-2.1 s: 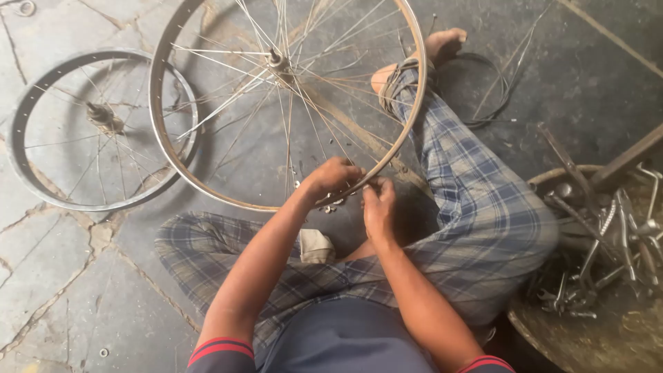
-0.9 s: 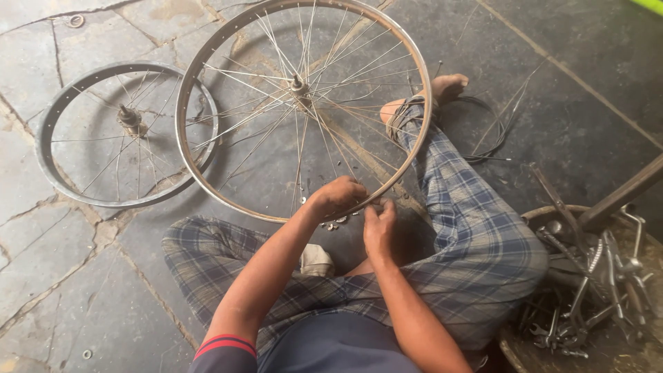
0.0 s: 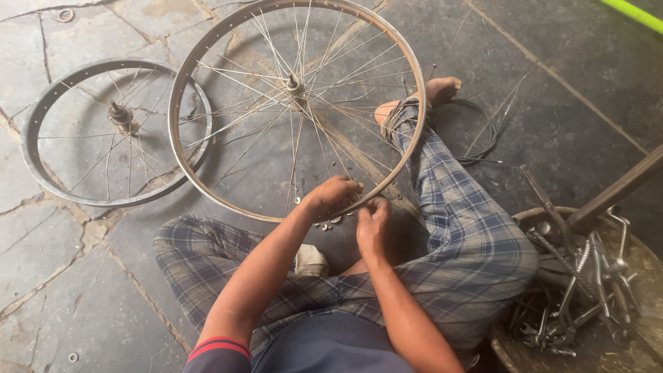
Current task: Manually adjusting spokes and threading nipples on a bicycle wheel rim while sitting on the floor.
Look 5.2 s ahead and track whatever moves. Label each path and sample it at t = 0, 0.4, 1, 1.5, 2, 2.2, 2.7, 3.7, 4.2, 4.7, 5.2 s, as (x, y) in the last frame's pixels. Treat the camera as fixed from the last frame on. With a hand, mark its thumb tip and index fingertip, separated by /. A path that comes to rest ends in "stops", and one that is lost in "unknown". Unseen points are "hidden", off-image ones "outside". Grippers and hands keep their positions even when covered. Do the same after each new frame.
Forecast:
left hand: (361, 185)/(359, 191) (358, 180)/(357, 183) (356, 178)/(352, 174) (354, 177)/(354, 175) (355, 176)/(355, 175) (355, 175)/(356, 177) (354, 174)/(356, 176) (359, 181)/(361, 180) (360, 180)/(362, 181) (352, 171)/(348, 163) (278, 170)/(281, 165)
right hand: (363, 205)/(367, 204) (363, 202)/(370, 200) (364, 203)/(369, 202) (365, 203)/(371, 196) (366, 203)/(370, 199) (367, 202)/(371, 197) (365, 201)/(371, 199) (369, 203)/(373, 199) (367, 200)/(372, 199) (380, 197)/(382, 196) (358, 217)/(364, 214)

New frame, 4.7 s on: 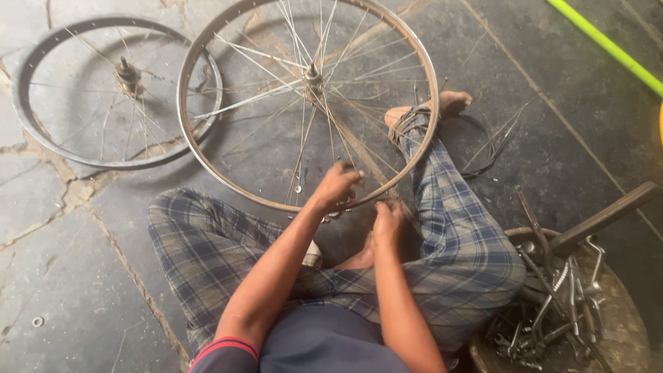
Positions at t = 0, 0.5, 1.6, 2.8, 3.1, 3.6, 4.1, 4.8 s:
round metal spoke wrench: (334, 213) (334, 213) (337, 219) (392, 190) (361, 176) stops
left hand: (361, 174)/(355, 166) (284, 161)/(286, 156) (335, 196)/(328, 191) (337, 165)/(336, 157) (342, 166)/(344, 147) (342, 160)/(342, 143) stops
right hand: (379, 203)/(380, 202) (355, 219)/(360, 217) (333, 241)/(340, 229) (392, 187)/(392, 178) (359, 169)/(359, 165) (355, 178)/(362, 179) (363, 180)/(359, 177) (361, 175)/(361, 172)

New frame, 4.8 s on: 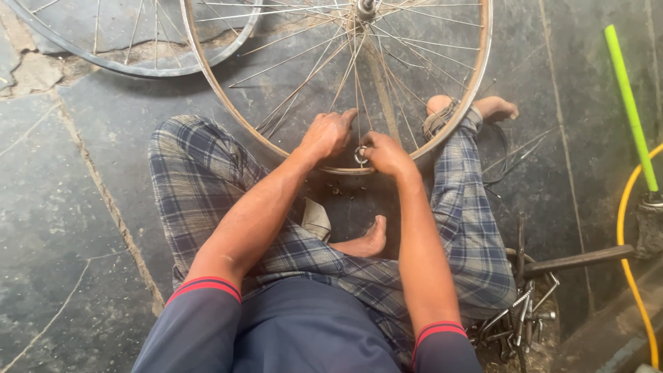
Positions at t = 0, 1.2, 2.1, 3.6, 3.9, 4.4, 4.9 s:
right hand: (360, 151)/(358, 146) (358, 148)/(362, 147) (361, 147)/(350, 139) (353, 136)/(358, 136) (358, 145)/(356, 140) (350, 148)/(359, 149) (349, 150)/(358, 141)

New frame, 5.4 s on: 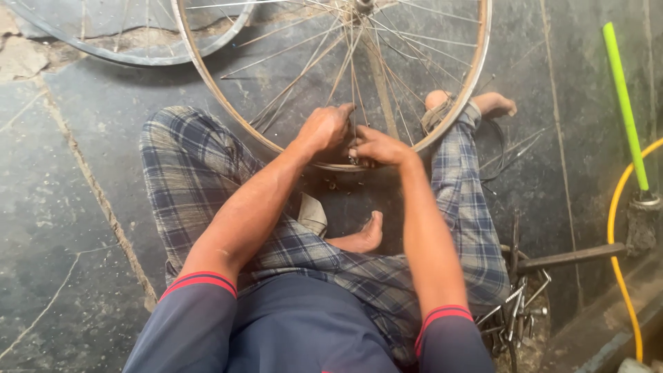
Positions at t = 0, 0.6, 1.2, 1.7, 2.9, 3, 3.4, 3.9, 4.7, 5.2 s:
rusty chrome spoked bicycle wheel: (336, 21) (334, 20) (332, 18) (326, 17) (329, 17) (329, 15) (329, 15) (329, 16) (325, 17) (322, 12)
left hand: (347, 126)/(352, 103) (343, 119)/(349, 103) (344, 144)/(348, 118) (345, 149)/(343, 126) (342, 130)/(348, 107) (342, 132)/(348, 112) (341, 130)/(345, 122) (341, 131)/(345, 123) (354, 122)/(348, 127) (355, 120)/(349, 125)
right hand: (351, 152)/(345, 138) (350, 151)/(351, 145) (356, 144)/(359, 140) (357, 143)/(357, 141) (352, 145)/(352, 137) (351, 145)/(351, 139) (352, 148)/(359, 145) (344, 154)/(349, 148) (348, 149)/(353, 145) (346, 155)/(344, 146)

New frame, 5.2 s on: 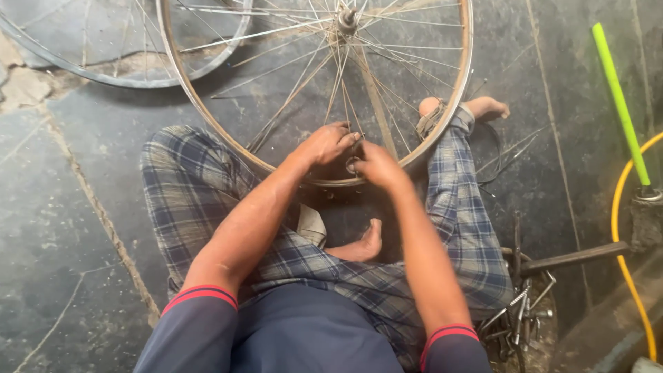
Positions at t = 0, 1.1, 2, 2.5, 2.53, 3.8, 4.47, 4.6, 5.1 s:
rusty chrome spoked bicycle wheel: (319, 38) (318, 38) (317, 38) (317, 36) (316, 34) (325, 25) (325, 22) stops
round metal spoke wrench: (354, 166) (380, 146) (371, 154) hidden hidden hidden hidden hidden hidden
right hand: (350, 170)/(348, 161) (379, 147)/(380, 142) (367, 153)/(377, 149) (369, 153)/(373, 139) (368, 153)/(373, 140) (370, 146)/(373, 138) (358, 158)/(362, 136) (367, 143)/(370, 137) (364, 155)/(374, 137)

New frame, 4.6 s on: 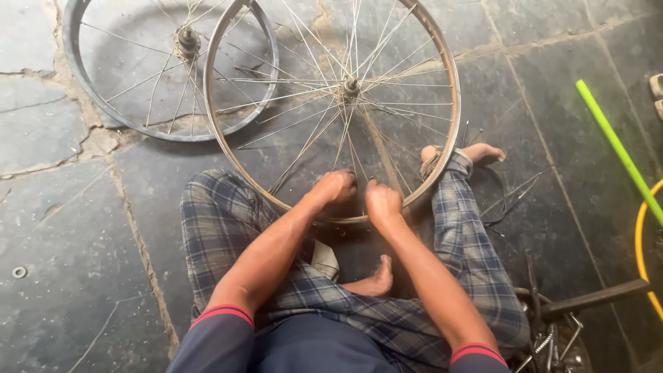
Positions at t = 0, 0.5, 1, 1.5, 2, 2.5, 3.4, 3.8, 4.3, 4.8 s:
rusty chrome spoked bicycle wheel: (335, 98) (333, 96) (304, 94) (339, 113) (342, 106) (328, 99) (305, 94) (305, 89) stops
left hand: (353, 187)/(355, 181) (354, 187)/(357, 180) (334, 194)/(335, 187) (347, 191)/(348, 185) (344, 194)/(345, 188) (351, 195)/(353, 190) (336, 181)/(337, 177) stops
right hand: (374, 193)/(377, 187) (372, 203)/(380, 186) (353, 200)/(353, 202) (354, 194)/(354, 183) (355, 194)/(355, 192) (369, 206)/(371, 199) (362, 190)/(363, 181) stops

